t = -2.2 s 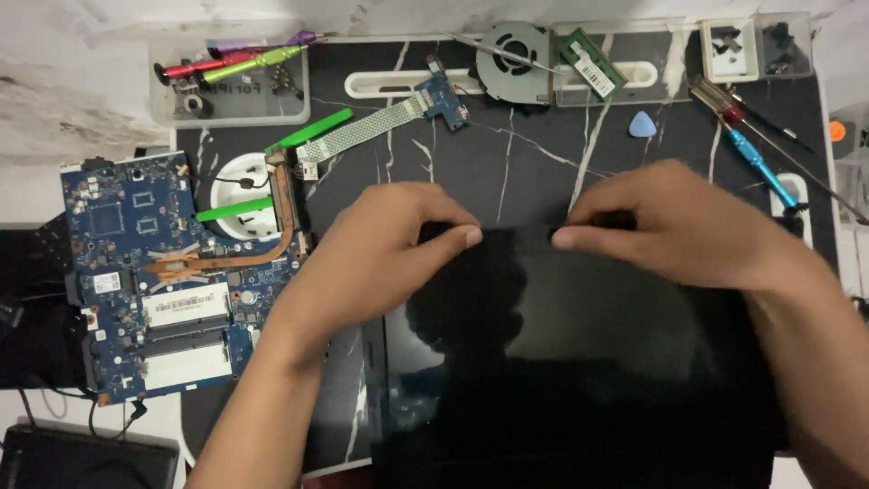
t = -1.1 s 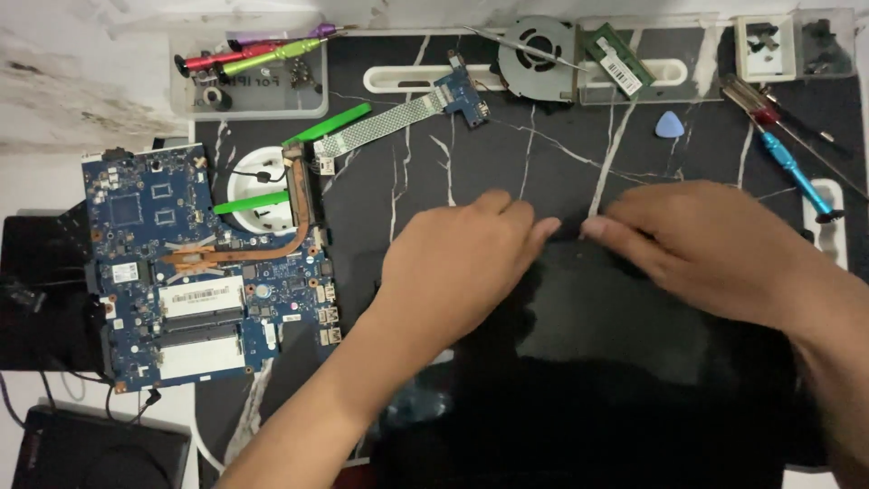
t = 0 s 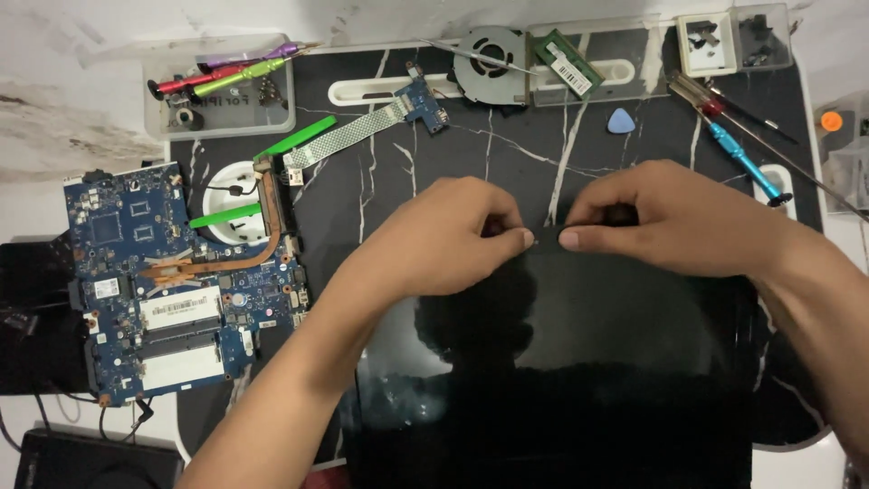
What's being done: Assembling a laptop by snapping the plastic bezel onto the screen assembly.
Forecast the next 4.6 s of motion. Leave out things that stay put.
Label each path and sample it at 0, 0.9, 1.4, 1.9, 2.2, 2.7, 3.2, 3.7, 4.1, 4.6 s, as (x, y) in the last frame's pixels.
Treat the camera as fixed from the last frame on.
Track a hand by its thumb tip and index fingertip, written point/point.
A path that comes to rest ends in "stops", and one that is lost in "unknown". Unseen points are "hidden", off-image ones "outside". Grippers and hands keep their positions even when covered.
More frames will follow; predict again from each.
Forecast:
black laptop screen assembly with bezel: (554, 364) (558, 353) (557, 351) (557, 357) (556, 356) (559, 355) (572, 360) (563, 360) (601, 365) (602, 344)
left hand: (517, 241)/(505, 249) (598, 225)/(589, 229) (622, 222)/(606, 229) (634, 224)/(613, 237) (630, 223)/(624, 224) (627, 223)/(615, 232) (624, 229)/(624, 232) (625, 225)/(630, 239) (605, 217)/(576, 254) (611, 199)/(600, 215)
right hand: (576, 244)/(578, 254) (699, 217)/(697, 208) (679, 222)/(678, 204) (667, 225)/(666, 214) (674, 226)/(670, 202) (676, 210)/(674, 205) (658, 218)/(664, 221) (667, 212)/(659, 209) (677, 194)/(674, 187) (715, 162)/(700, 170)

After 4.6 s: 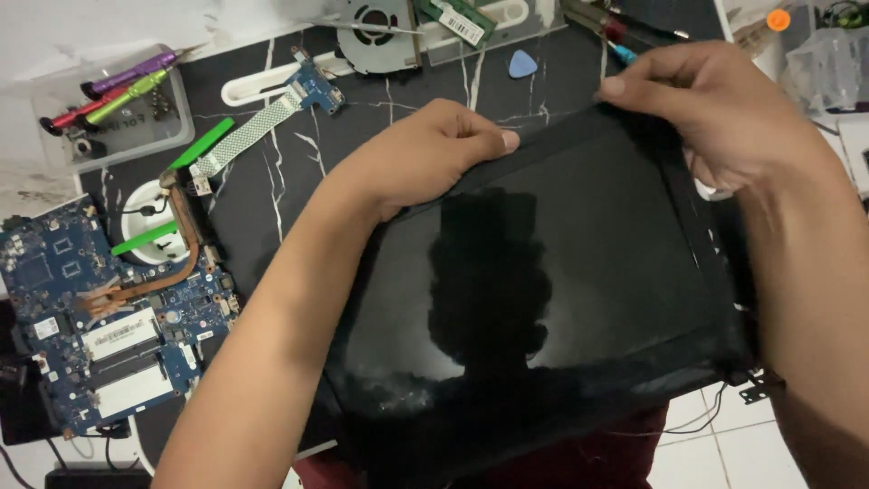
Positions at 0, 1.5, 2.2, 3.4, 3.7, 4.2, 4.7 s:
black laptop screen assembly with bezel: (530, 292) (524, 319) (508, 323) (505, 321) (501, 331) (497, 327) (523, 332)
left hand: (505, 143)/(508, 162) (575, 171)/(568, 188) (579, 156)/(576, 163) (571, 160)/(567, 136) (603, 185)/(570, 168) (562, 151)/(525, 148) (468, 135)/(432, 177)
right hand: (617, 87)/(608, 98) (616, 178)/(616, 191) (637, 169)/(621, 196) (654, 224)/(655, 256) (648, 230)/(623, 226) (697, 209)/(680, 222) (661, 173)/(656, 135)

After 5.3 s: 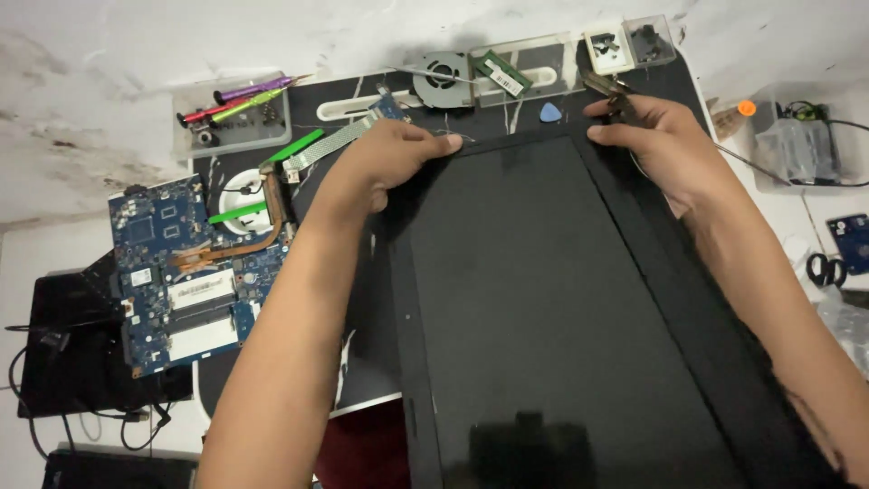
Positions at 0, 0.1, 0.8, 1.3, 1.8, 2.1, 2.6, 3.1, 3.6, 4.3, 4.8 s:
black laptop screen assembly with bezel: (563, 326) (567, 327) (524, 344) (540, 387) (537, 375) (560, 374) (567, 360) (525, 337) (533, 343) (521, 339) (504, 331)
left hand: (451, 139)/(441, 167) (447, 140)/(441, 158) (425, 240)/(413, 244) (452, 391)/(423, 375) (439, 390)/(423, 370) (525, 369)/(512, 352) (529, 356)/(517, 343) (452, 329)/(448, 316) (501, 294)/(491, 282) (500, 274)/(495, 255) (572, 277)/(526, 253)
right hand: (600, 136)/(587, 118) (597, 133)/(583, 118) (690, 243)/(732, 165) (698, 359)/(717, 334) (715, 404)/(743, 312) (654, 395)/(669, 336) (651, 370)/(687, 319) (629, 335)/(672, 287) (619, 342)/(645, 325) (604, 350)/(606, 324) (616, 345)/(609, 332)

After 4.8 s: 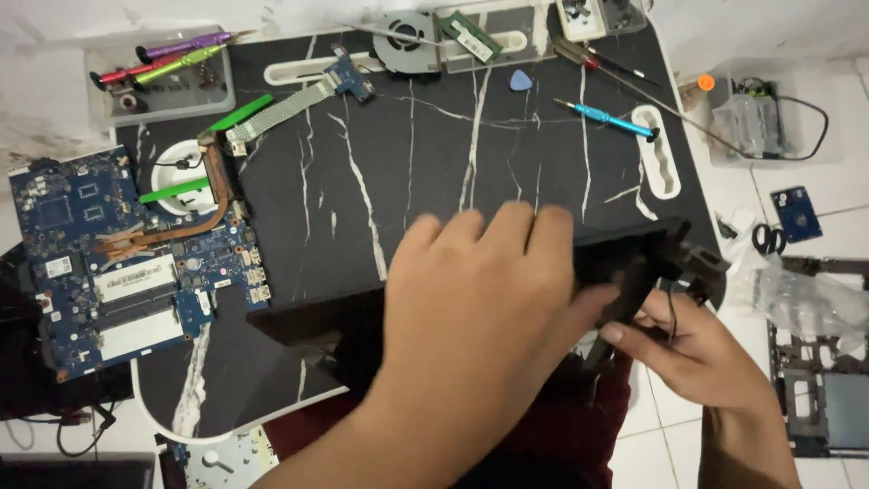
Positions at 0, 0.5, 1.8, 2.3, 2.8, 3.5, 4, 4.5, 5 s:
black laptop screen assembly with bezel: (502, 333) (459, 330) (489, 320) (429, 242) (488, 203) (493, 194) (488, 198) (479, 192) (517, 227)
left hand: (598, 281)/(546, 253) (614, 280)/(612, 259) (207, 338)/(204, 291) (84, 278)/(174, 222) (218, 184)/(203, 132) (262, 194)/(213, 200) (253, 172)/(231, 150) (143, 226)/(140, 75) (399, 147)/(335, 44)
right hand: (615, 341)/(608, 328) (600, 344)/(589, 325) (661, 312)/(648, 245) (612, 231)/(596, 99) (800, 113)/(787, 55) (714, 154)/(829, 62) (704, 162)/(847, 23) (681, 136)/outside (687, 141)/outside

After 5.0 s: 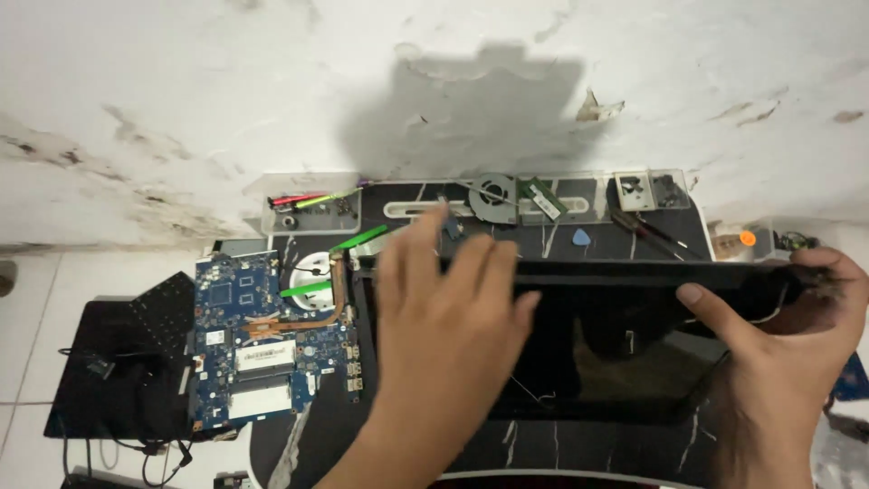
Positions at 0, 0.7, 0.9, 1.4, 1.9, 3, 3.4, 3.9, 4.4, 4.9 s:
black laptop screen assembly with bezel: (577, 340) (588, 347) (574, 357) (571, 353) (577, 355) (540, 362) (531, 365) (543, 377) (566, 390) (566, 380)
left hand: (528, 296)/(507, 247) (609, 301)/(573, 264) (618, 294)/(597, 291) (665, 294)/(627, 284) (539, 298)/(549, 278) (391, 269)/(386, 275) (382, 272)/(393, 243) (363, 324)/(357, 273) (407, 380)/(373, 328) (408, 368)/(368, 358)
right hand: (694, 302)/(805, 257) (709, 301)/(826, 259) (710, 306)/(812, 271) (723, 306)/(834, 279) (722, 309)/(819, 283) (661, 275)/(674, 237) (674, 291)/(679, 236) (724, 327)/(746, 282) (771, 373)/(809, 339) (721, 377)/(786, 344)

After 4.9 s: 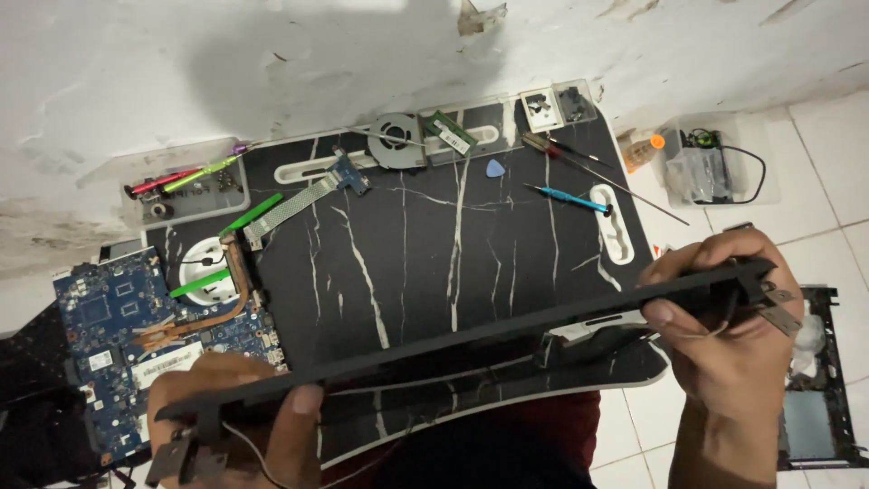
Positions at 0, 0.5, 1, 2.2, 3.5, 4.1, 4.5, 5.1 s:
black laptop screen assembly with bezel: (482, 356) (458, 365) (462, 360) (470, 368) (494, 374) (526, 339) (638, 372) (536, 403)
left hand: (298, 384)/(247, 383) (280, 412)/(216, 393) (256, 427)/(205, 391) (181, 404)/(239, 403) (217, 440)/(224, 405) (264, 356)/(232, 309) outside/(433, 435) (449, 354)/(454, 351)
right hand: (648, 312)/(710, 264) (688, 305)/(721, 275) (682, 306)/(786, 264) (738, 316)/(722, 273) (803, 314)/(745, 297) (777, 283)/(760, 304) (752, 192)/(736, 235) (529, 271)/(544, 300)

